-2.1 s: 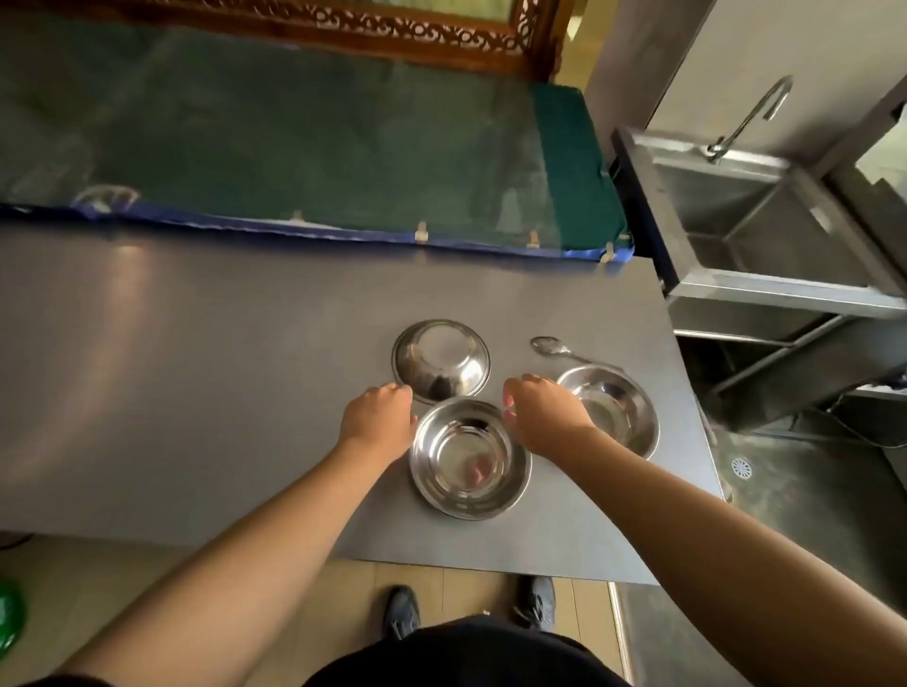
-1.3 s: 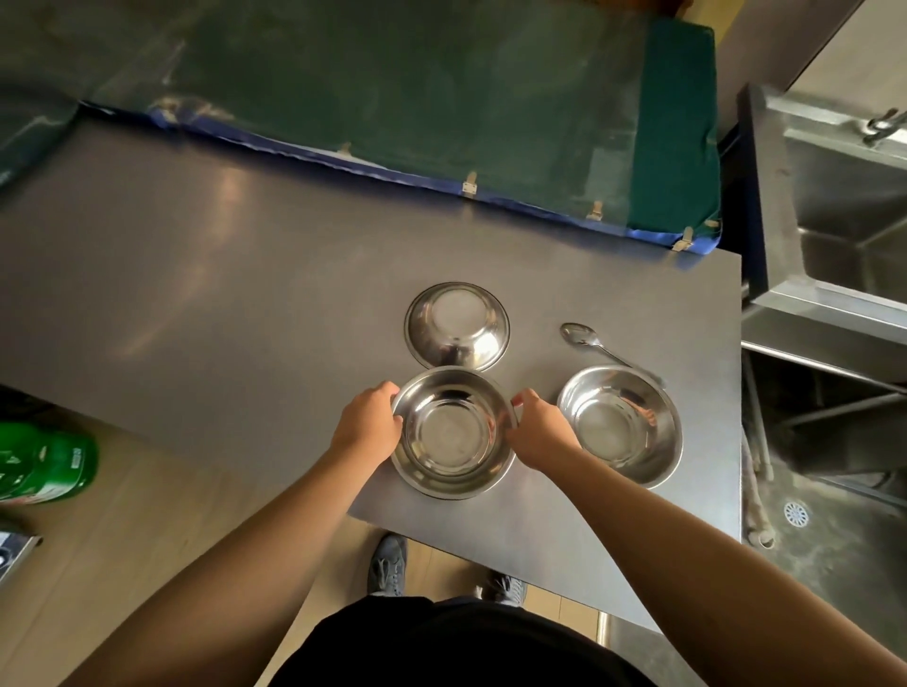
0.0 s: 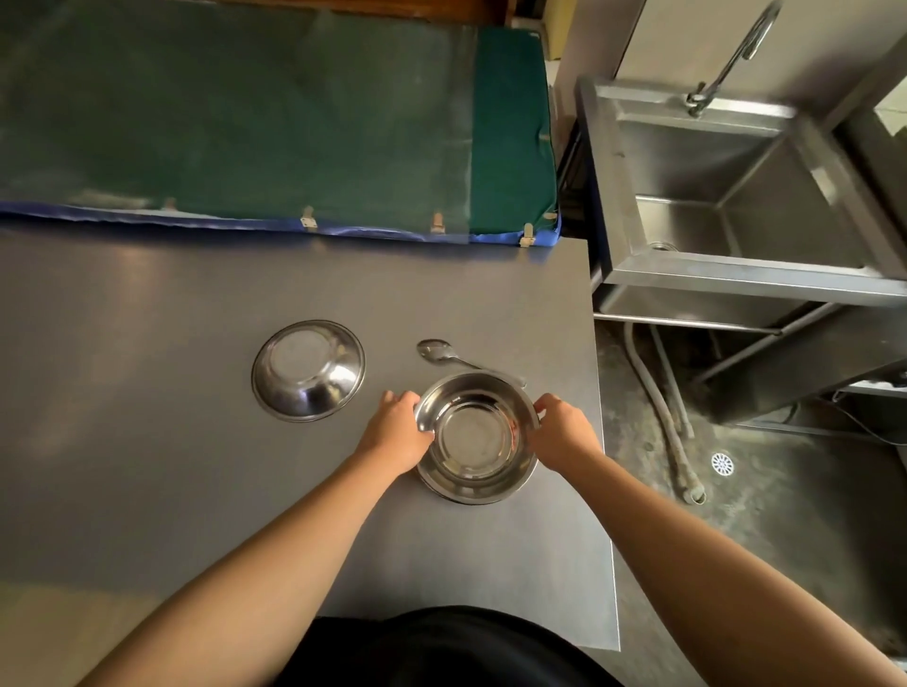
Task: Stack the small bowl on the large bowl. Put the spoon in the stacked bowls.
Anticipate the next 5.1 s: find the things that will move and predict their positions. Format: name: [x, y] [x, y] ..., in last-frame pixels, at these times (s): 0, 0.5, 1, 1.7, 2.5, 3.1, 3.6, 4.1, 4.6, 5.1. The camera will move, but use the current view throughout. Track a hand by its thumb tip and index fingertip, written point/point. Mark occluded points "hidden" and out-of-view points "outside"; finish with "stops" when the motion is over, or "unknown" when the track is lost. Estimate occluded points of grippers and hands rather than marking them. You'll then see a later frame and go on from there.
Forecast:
large steel bowl: [475, 435] [454, 440] [408, 440] [402, 458] [402, 458] [402, 458] [402, 458] [402, 458] [402, 458] hidden
large steel bowl: [478, 499] hidden hidden hidden hidden hidden hidden hidden hidden [396, 433]
small steel bowl: [308, 370] [308, 370] [308, 370] [308, 368] [302, 359] [274, 361] [307, 358] [413, 397] [417, 431] [414, 434]
left hand: [432, 432]/[419, 407] [417, 430]/[403, 400] [366, 422]/[357, 390] [278, 365]/[244, 358] [256, 328]/[263, 355] [205, 343]/[214, 350] [240, 378]/[230, 368] [348, 393]/[349, 379] [352, 422]/[358, 405] [346, 432]/[360, 416]
right hand: [533, 423]/[533, 417] [505, 424]/[511, 420] [455, 431]/[473, 424] [331, 362]/[365, 345] [331, 331]/[333, 340] [310, 321]/[313, 340] [354, 378]/[365, 347] [464, 412]/[470, 396] [465, 442]/[472, 435] [463, 439]/[467, 420]

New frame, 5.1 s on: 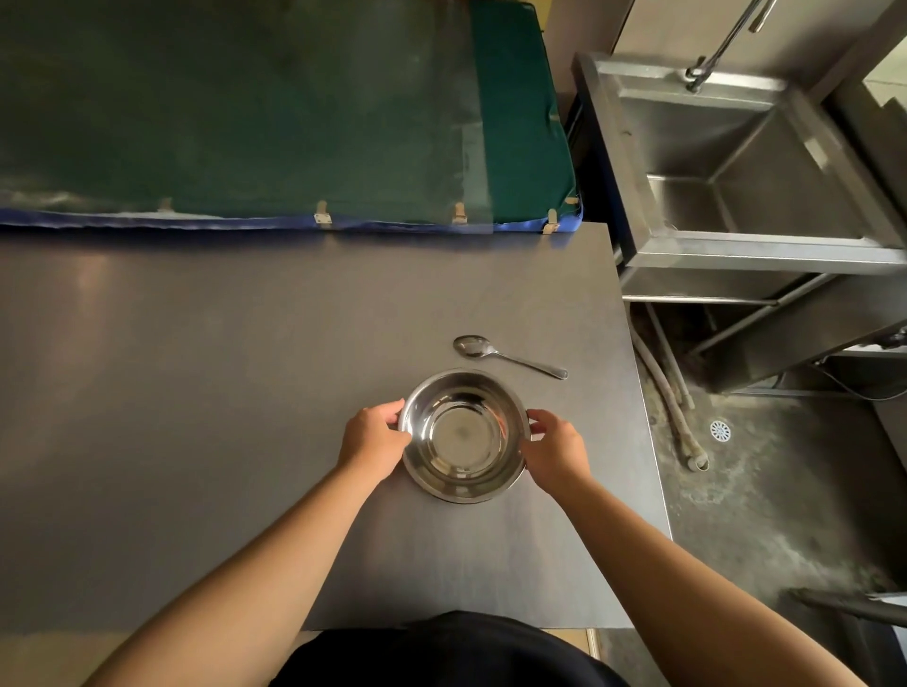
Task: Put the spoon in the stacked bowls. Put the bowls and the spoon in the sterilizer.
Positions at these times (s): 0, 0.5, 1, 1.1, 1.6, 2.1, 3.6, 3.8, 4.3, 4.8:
large steel bowl: [465, 439] [440, 407] [432, 410] [425, 411] [409, 408] [404, 405] [419, 395] [452, 394] [738, 530] outside
small steel bowl: [465, 435] [439, 404] [432, 407] [425, 408] [409, 405] [404, 402] [420, 392] [453, 391] [741, 527] outside
steel spoon: [505, 357] [505, 357] [495, 351] [493, 351] [490, 361] [414, 396] [431, 414] [463, 419] [759, 593] outside
left hand: [401, 440]/[414, 422] [382, 412]/[388, 387] [383, 428]/[388, 407] [374, 432]/[381, 413] [361, 434]/[368, 416] [364, 434]/[367, 416] [361, 385]/[361, 361] [393, 373]/[399, 348] [660, 452]/[673, 428] outside
right hand: [521, 437]/[520, 417] [502, 399]/[501, 382] [518, 361]/[512, 354] [519, 363]/[514, 354] [518, 368]/[518, 367] [430, 405]/[430, 400] [485, 408]/[476, 396] [519, 423]/[518, 410] [854, 619]/[859, 595] outside

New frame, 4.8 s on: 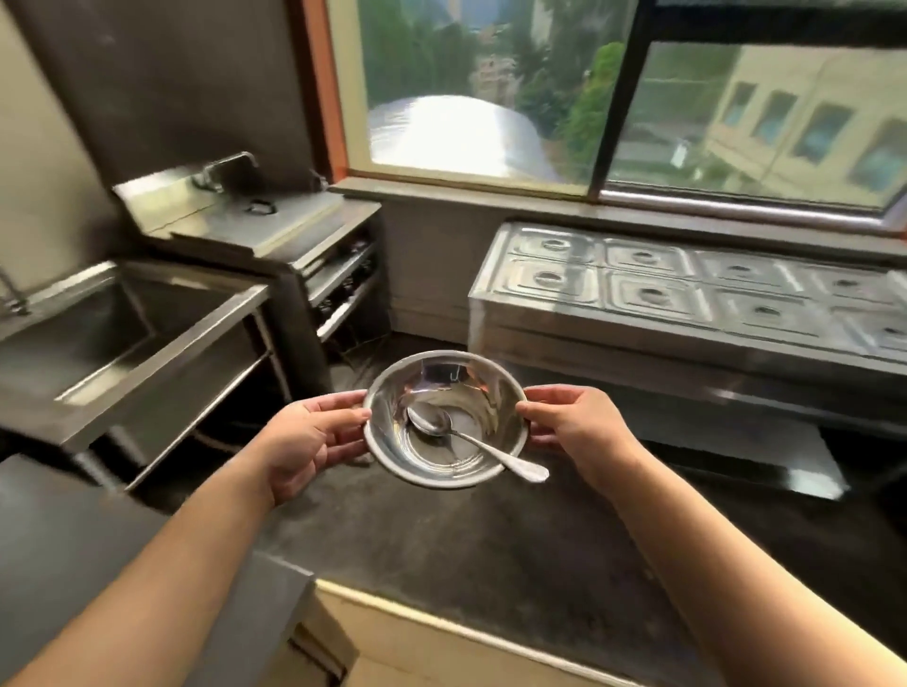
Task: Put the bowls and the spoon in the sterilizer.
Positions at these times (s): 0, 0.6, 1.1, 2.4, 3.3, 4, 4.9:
large steel bowl: [445, 421] [762, 376] outside outside outside outside hidden
small steel bowl: [445, 418] [757, 377] outside outside outside outside outside
steel spoon: [473, 441] [786, 405] outside outside outside outside outside
left hand: [367, 420]/[376, 402] [693, 341]/[702, 334] [852, 274]/[869, 276] outside outside outside outside
right hand: [515, 411]/[518, 401] [853, 400]/[861, 395] outside outside outside outside outside

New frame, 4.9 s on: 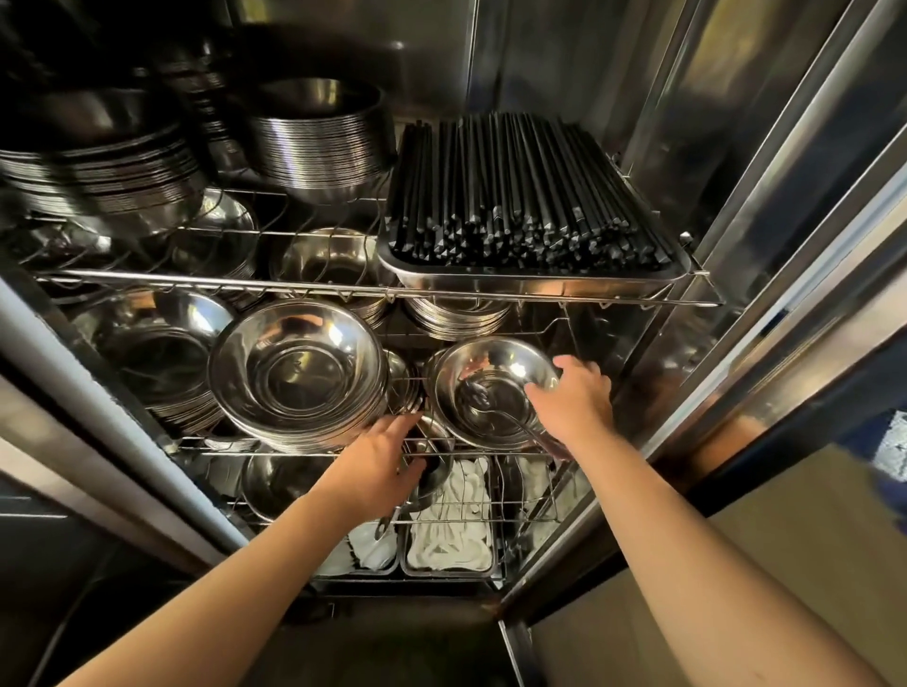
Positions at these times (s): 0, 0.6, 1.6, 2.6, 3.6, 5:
steel spoon: [510, 412] [505, 412] [473, 450] [417, 501] [436, 482] hidden
left hand: [424, 462]/[419, 411] [401, 499]/[396, 431] [398, 502]/[398, 438] [396, 505]/[398, 437] [426, 482]/[415, 426] [479, 455]/[426, 394]
right hand: [529, 383]/[555, 362] [529, 415]/[523, 414] [501, 474]/[494, 472] [433, 508]/[427, 501] [461, 492]/[464, 484] [487, 455]/[524, 399]

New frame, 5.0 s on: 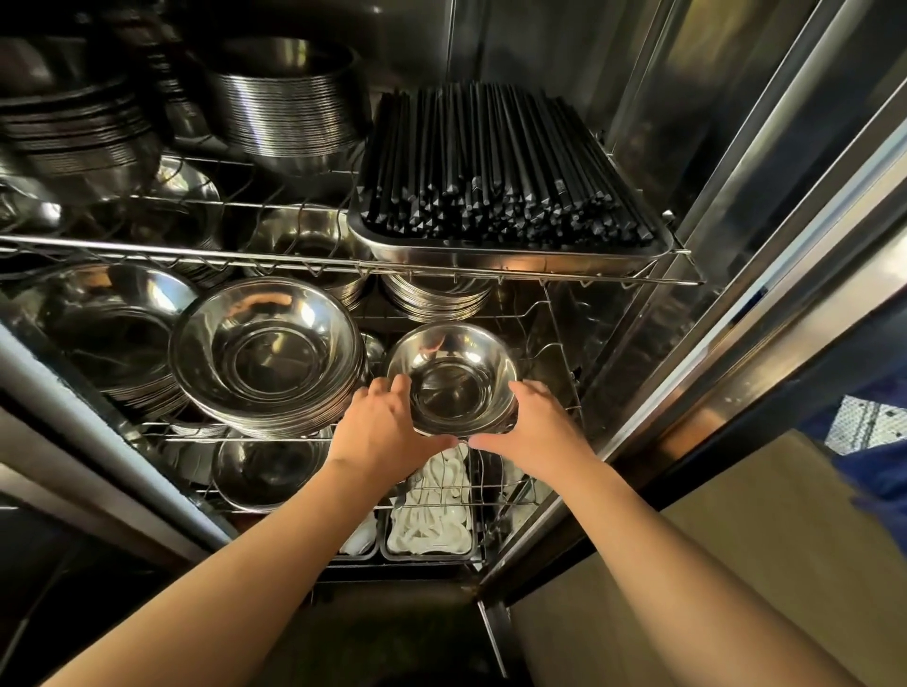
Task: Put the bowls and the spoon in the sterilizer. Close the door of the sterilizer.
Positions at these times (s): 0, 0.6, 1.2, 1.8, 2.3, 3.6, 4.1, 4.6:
left hand: [457, 439]/[404, 377] [444, 436]/[432, 407] [425, 442]/[401, 402] [421, 424]/[373, 394] [425, 421]/[401, 395] unknown
right hand: [466, 439]/[504, 383] [499, 352]/[499, 354] [497, 375]/[505, 367] [498, 388]/[506, 380] [514, 389]/[526, 365] unknown

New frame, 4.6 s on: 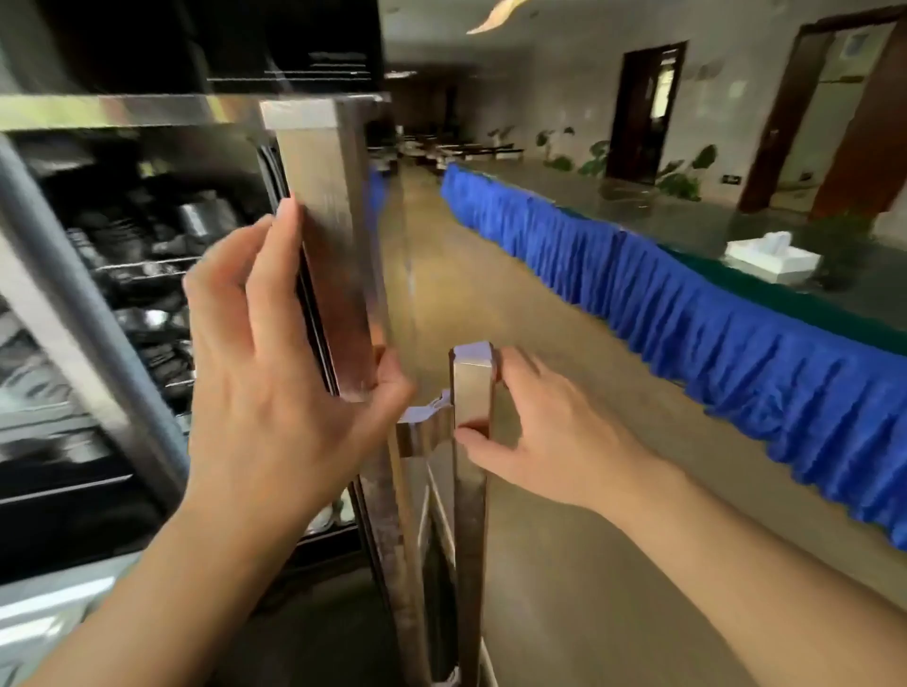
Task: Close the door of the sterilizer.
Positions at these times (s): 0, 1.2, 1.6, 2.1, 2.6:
glass sterilizer door with steel frame: [376, 411] [162, 275] [179, 279] [220, 287] [212, 281]
left hand: [380, 346]/[276, 215] outside [23, 287]/outside [54, 312]/[17, 275] [63, 323]/[28, 287]
right hand: [458, 431]/[480, 381] [10, 374]/[63, 364] [32, 342]/[70, 332] [47, 339]/[85, 347] [65, 326]/[81, 325]

